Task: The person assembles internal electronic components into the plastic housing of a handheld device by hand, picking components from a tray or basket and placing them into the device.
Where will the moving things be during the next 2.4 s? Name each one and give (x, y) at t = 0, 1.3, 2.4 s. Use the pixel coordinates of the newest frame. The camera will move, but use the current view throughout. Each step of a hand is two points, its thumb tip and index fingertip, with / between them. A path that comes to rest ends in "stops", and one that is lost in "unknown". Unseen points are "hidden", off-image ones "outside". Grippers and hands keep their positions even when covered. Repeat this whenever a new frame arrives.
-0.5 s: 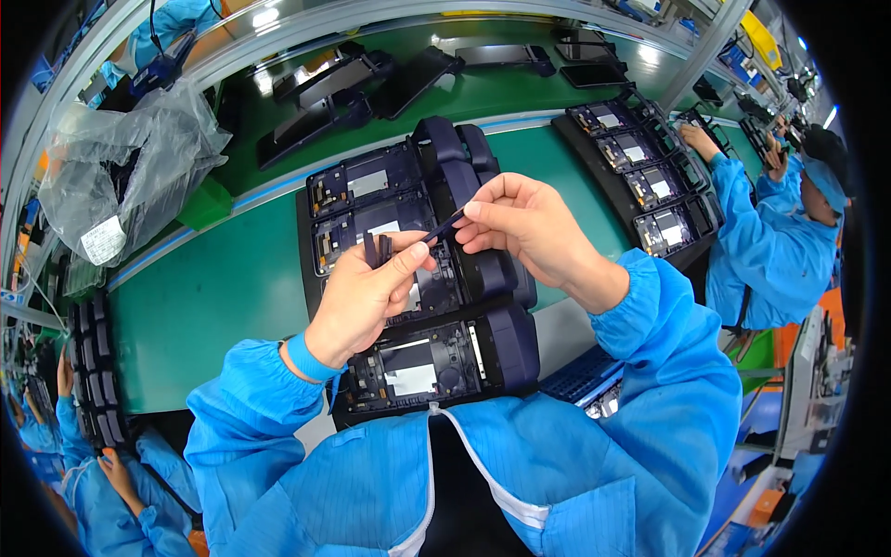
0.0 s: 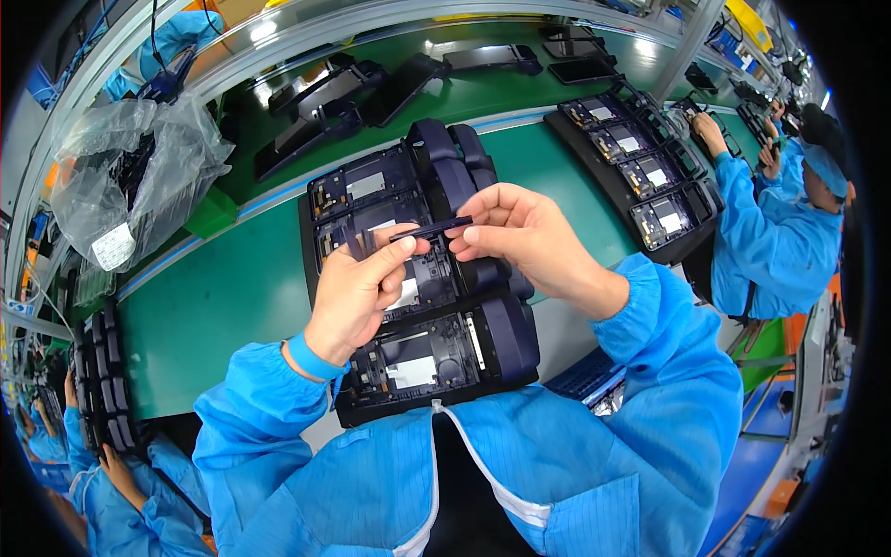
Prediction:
bunch of black plastic strips: (361, 245) (406, 378) hidden
dark purple housing cover: (511, 334) (503, 316) (524, 325)
left hand: (409, 241)/(415, 230) (433, 390)/(408, 378) (346, 294)/(336, 286)
right hand: (470, 227)/(465, 214) (509, 316)/(504, 316) (560, 389)/(548, 378)

